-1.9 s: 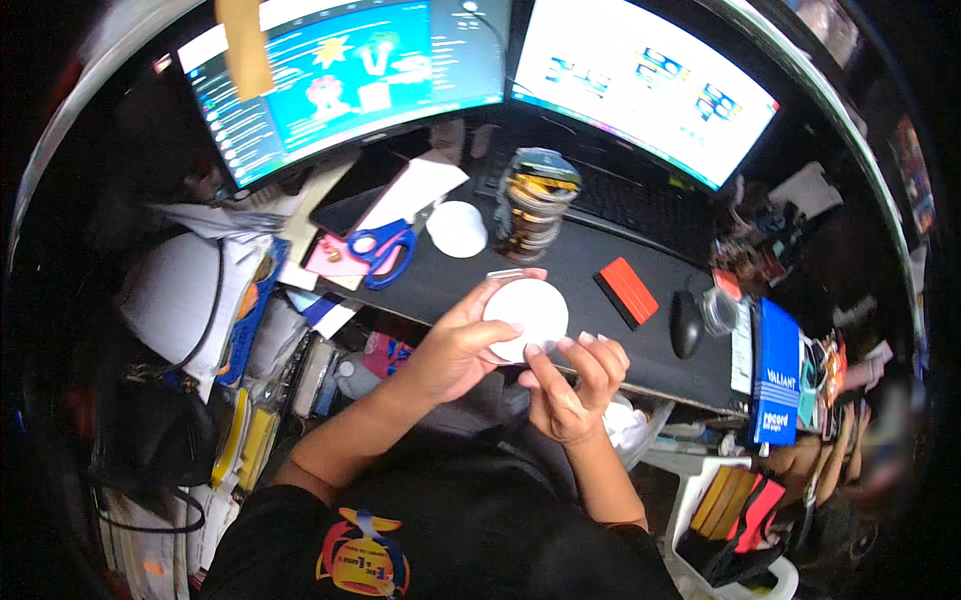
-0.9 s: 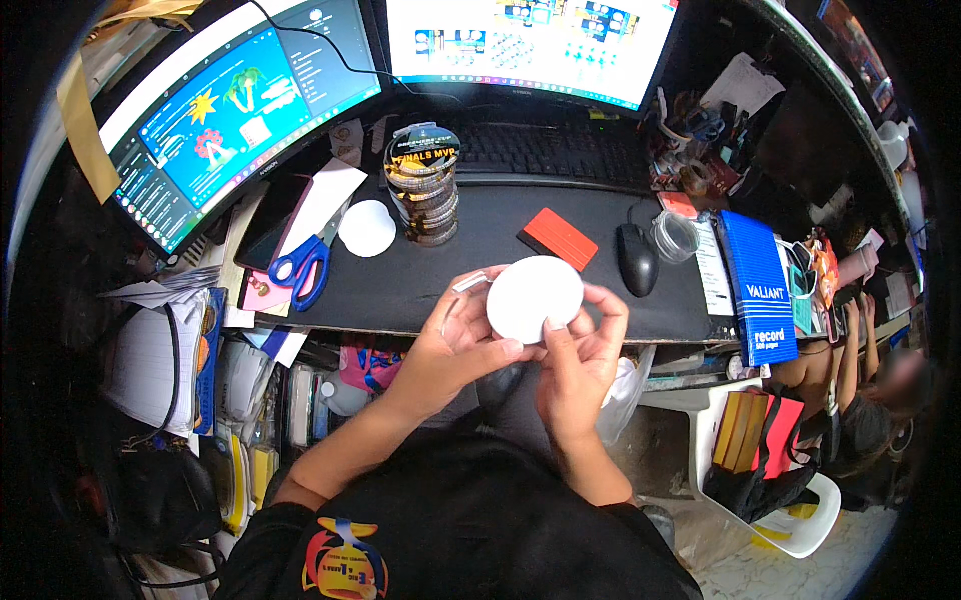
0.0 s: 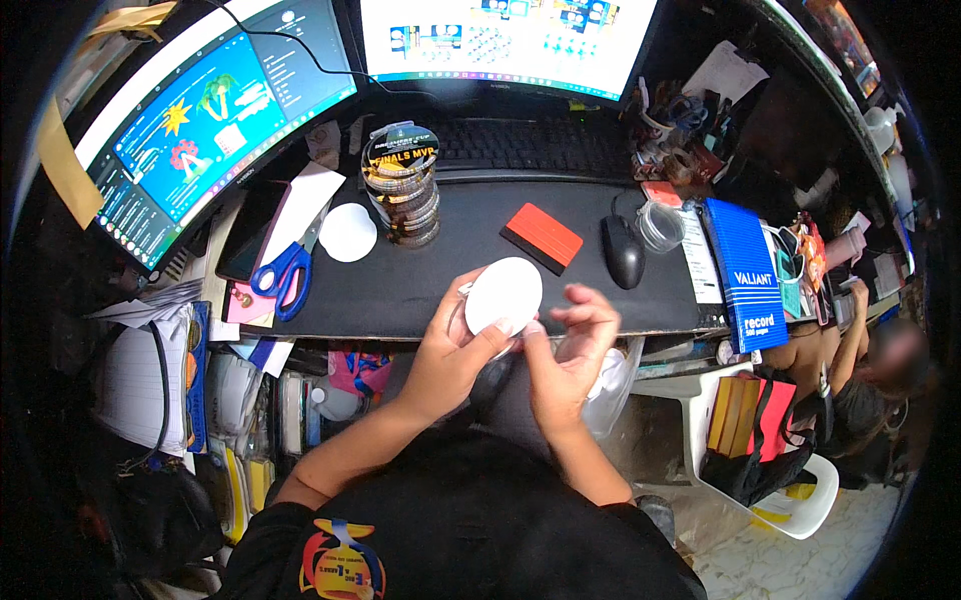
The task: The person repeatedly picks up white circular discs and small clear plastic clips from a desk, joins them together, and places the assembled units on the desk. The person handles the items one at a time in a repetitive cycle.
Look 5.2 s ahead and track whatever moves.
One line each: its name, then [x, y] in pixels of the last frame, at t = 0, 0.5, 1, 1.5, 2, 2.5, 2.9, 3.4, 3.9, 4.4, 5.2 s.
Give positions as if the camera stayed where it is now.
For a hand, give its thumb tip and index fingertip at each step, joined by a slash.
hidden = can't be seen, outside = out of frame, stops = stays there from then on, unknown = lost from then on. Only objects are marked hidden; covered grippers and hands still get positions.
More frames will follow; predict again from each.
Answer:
clear acrylic medal: [485, 312] [495, 325] [492, 334] [487, 329] [511, 322] [510, 312] [524, 321] [519, 333] [515, 336] [512, 337] [507, 325]
round white-backed sticker: [503, 297] [507, 312] [505, 319] [497, 322] [505, 329] [509, 319] [521, 325] [518, 334] [516, 337] [512, 338] [507, 325]
left hand: [506, 326]/[499, 276] [507, 341]/[501, 290] [509, 349]/[500, 294] [504, 341]/[499, 282] [510, 325]/[496, 298] [480, 294]/[486, 273] [483, 305]/[493, 268] [478, 315]/[490, 276] [474, 314]/[493, 278] [470, 315]/[492, 281] [470, 293]/[486, 265]
right hand: [537, 319]/[557, 315] [527, 310]/[541, 277] [527, 318]/[543, 283] [521, 335]/[541, 320] [516, 331]/[528, 293] [533, 324]/[534, 312] [558, 322]/[556, 303] [565, 331]/[561, 312] [567, 334]/[564, 315] [565, 334]/[562, 315] [561, 315]/[553, 299]

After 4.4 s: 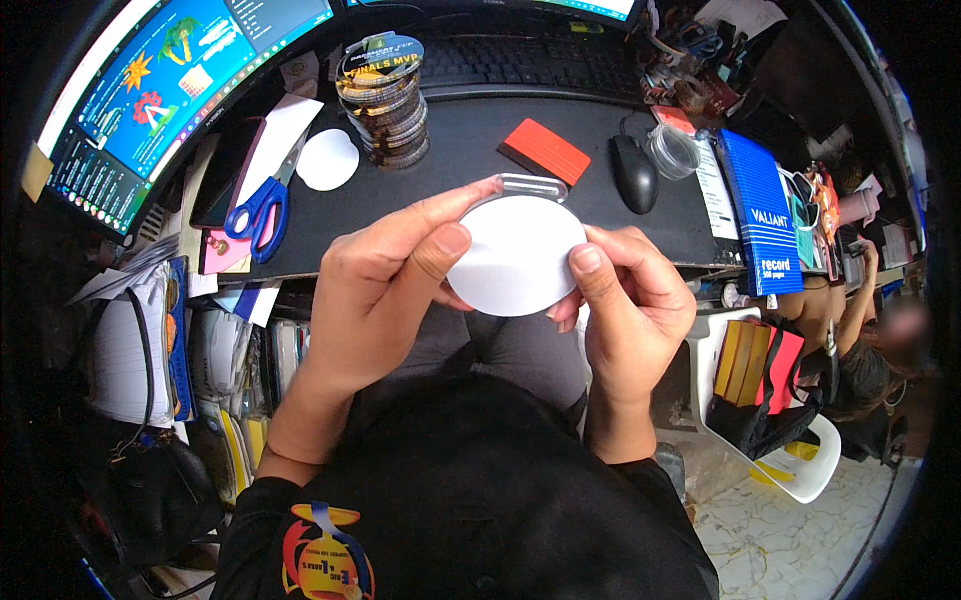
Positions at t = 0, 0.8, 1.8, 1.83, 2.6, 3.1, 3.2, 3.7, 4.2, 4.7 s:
red squeegee card: [544, 154] [544, 154] [544, 154] [544, 154] [555, 131] [550, 227] [541, 220] [536, 209] [560, 202] [540, 151]
clear acrylic medal: [517, 249] [509, 237] [528, 233] [526, 232] [507, 214] [533, 207] stops
round white-backed sticker: [517, 255] [509, 241] [525, 237] [523, 237] [509, 211] [539, 205] stops
left hand: [461, 227]/[488, 187] [462, 202]/[481, 174] [478, 208]/[488, 179] [478, 211]/[489, 184] [495, 252]/[463, 203] [506, 202]/[496, 183] [521, 199]/[506, 186] [496, 165]/[481, 164] [547, 287]/[536, 272] [529, 248]/[515, 243]
right hand: [581, 253]/[576, 231] [575, 231]/[564, 213] [509, 200]/[544, 203] [503, 195]/[540, 203] [562, 146]/[575, 130] [580, 231]/[563, 215] [579, 228]/[560, 213] [571, 213]/[549, 197] [587, 197]/[573, 182] [564, 169]/[572, 133]

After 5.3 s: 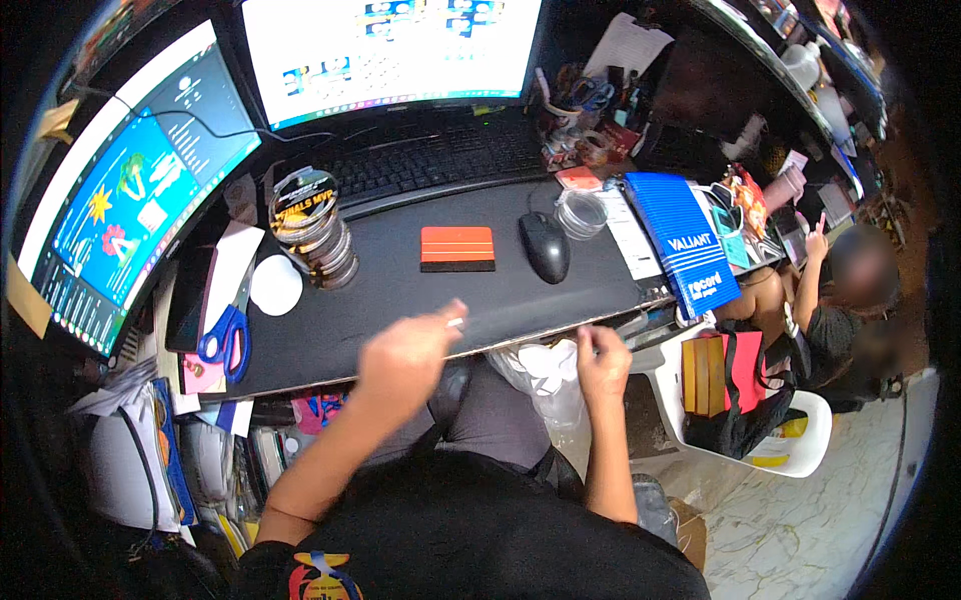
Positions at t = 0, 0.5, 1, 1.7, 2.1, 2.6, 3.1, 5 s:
clear acrylic medal: [452, 319] [299, 183] [300, 193] stops
round white-backed sticker: [367, 239] [303, 186] [300, 197] stops
clear acrylic medal: [581, 211] [579, 208] [512, 271] [280, 379] [257, 370] [277, 371] [323, 361] [387, 318]
round white-backed sticker: [276, 285] [276, 285] [276, 285] [276, 285] [283, 276] [275, 334] [339, 345] [403, 324]
left hand: [443, 335]/[452, 305] [300, 162]/[281, 150] [459, 245]/[508, 244] [236, 356]/[283, 339] [210, 344]/[248, 322] [259, 348]/[272, 317] [348, 370]/[335, 315] [379, 315]/[365, 284]
right hand: [584, 331]/[589, 330] [563, 216]/[606, 197] [497, 289]/[544, 243] [283, 303]/[277, 286] [294, 300]/[293, 294] [280, 360]/[271, 351] [354, 348]/[330, 301] [415, 324]/[417, 303]

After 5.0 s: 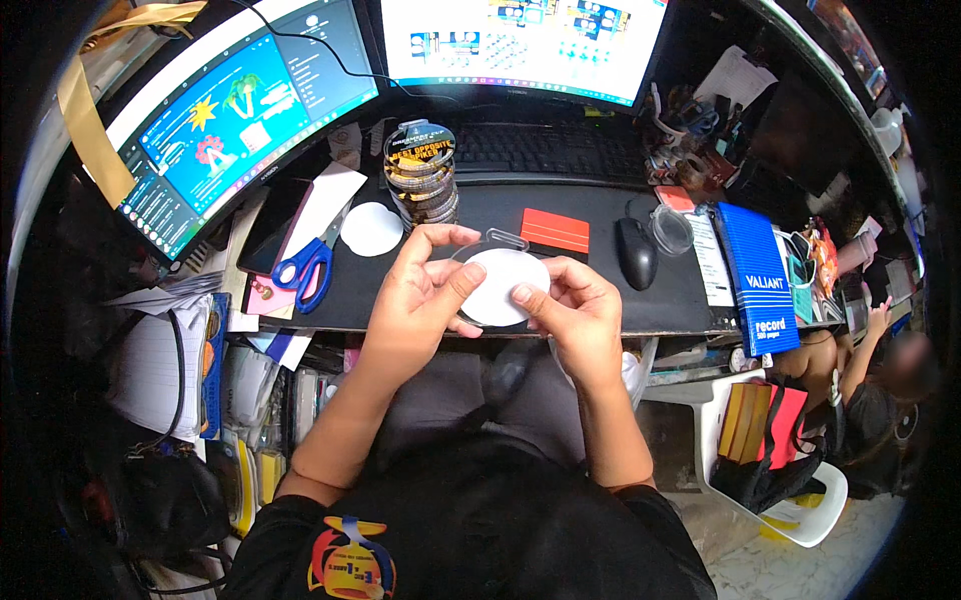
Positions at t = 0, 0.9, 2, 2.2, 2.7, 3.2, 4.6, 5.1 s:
clear acrylic medal: [490, 277] [511, 266] [511, 279] stops
left hand: [485, 271]/[473, 242] [478, 265]/[481, 233] [474, 264]/[476, 248] [473, 261]/[476, 246] [468, 260]/[473, 246] stops
right hand: [515, 289]/[519, 270] [551, 273]/[556, 271] [549, 273]/[549, 251] [548, 274]/[549, 250] [550, 274]/[552, 252] [551, 279]/[552, 254] stops

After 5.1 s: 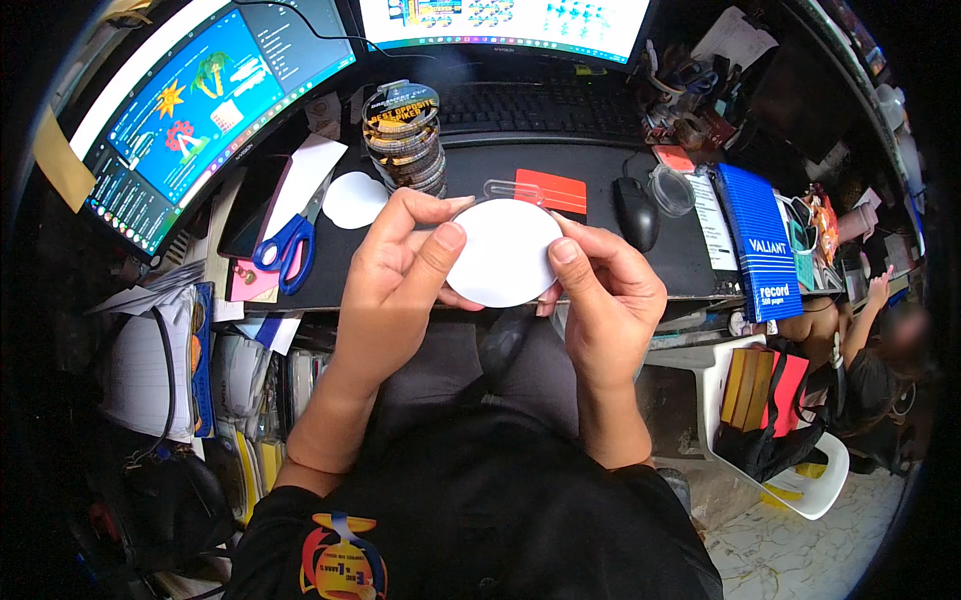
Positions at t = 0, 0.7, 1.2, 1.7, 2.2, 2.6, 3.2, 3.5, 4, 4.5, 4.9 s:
red squeegee card: [551, 192] [551, 192] [551, 192] [578, 176] [546, 245] [542, 241] [543, 229] [542, 190] [561, 176] stops
clear acrylic medal: [505, 246] [524, 249] [499, 262] [533, 233] [546, 225] [546, 225] [546, 225] [546, 225] [547, 228] [533, 259] [397, 104]
round white-backed sticker: [505, 252] [518, 259] [498, 265] [534, 232] [549, 225] [549, 233] [543, 231] [543, 231] [549, 228] [465, 157] [399, 108]
left hand: [453, 225]/[462, 211] [470, 241]/[469, 233] [469, 251]/[467, 238] [525, 272]/[492, 247] [541, 200]/[541, 192] [549, 218]/[542, 211] [543, 298]/[541, 283] [547, 298]/[541, 285] [585, 294]/[569, 254] [519, 274]/[523, 237] [402, 92]/[365, 76]
right hand: [557, 247]/[556, 218] [503, 229]/[536, 226] [528, 204]/[533, 195] [579, 205]/[594, 185] [569, 268]/[560, 239] [566, 264]/[558, 240] [565, 236]/[562, 219] [559, 204]/[556, 186] [609, 322]/[618, 303] [643, 326]/[651, 313] [678, 250]/[683, 237]

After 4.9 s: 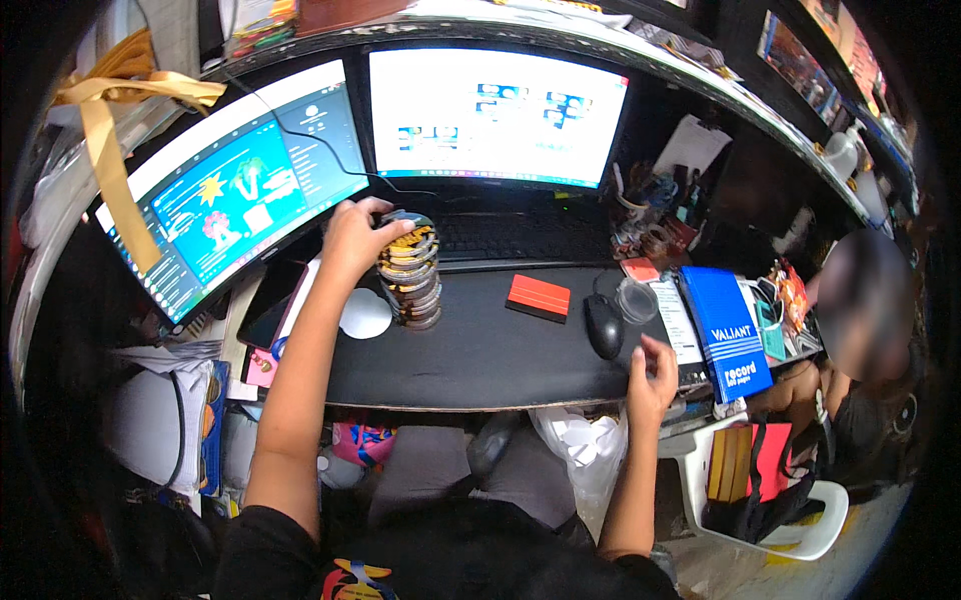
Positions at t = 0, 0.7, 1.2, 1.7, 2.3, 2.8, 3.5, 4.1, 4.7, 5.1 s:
clear acrylic medal: [637, 300] [634, 296] [604, 441] [583, 442] [414, 461] [356, 409] [445, 386] [532, 389] [535, 397] [526, 406]
round white-backed sticker: [365, 313] [365, 313] [365, 313] [365, 313] [365, 313] [359, 314] [480, 374] [549, 392] [587, 395] [541, 404]
left hand: [407, 223]/[377, 203] [504, 353]/[499, 318] [580, 386]/[617, 417] [576, 424]/[603, 443] [397, 421]/[442, 432] [327, 383]/[375, 383] [469, 403]/[475, 349] [542, 412]/[548, 351] [518, 362]/[554, 356] [544, 419]/[550, 367]
right hand: [641, 352]/[645, 341] [620, 300]/[662, 291] [623, 443]/[610, 386] [586, 423]/[596, 396] [369, 339]/[367, 312] [376, 329]/[372, 318] [507, 373]/[516, 337] [575, 414]/[577, 382] [588, 412]/[630, 368] [554, 407]/[573, 377]

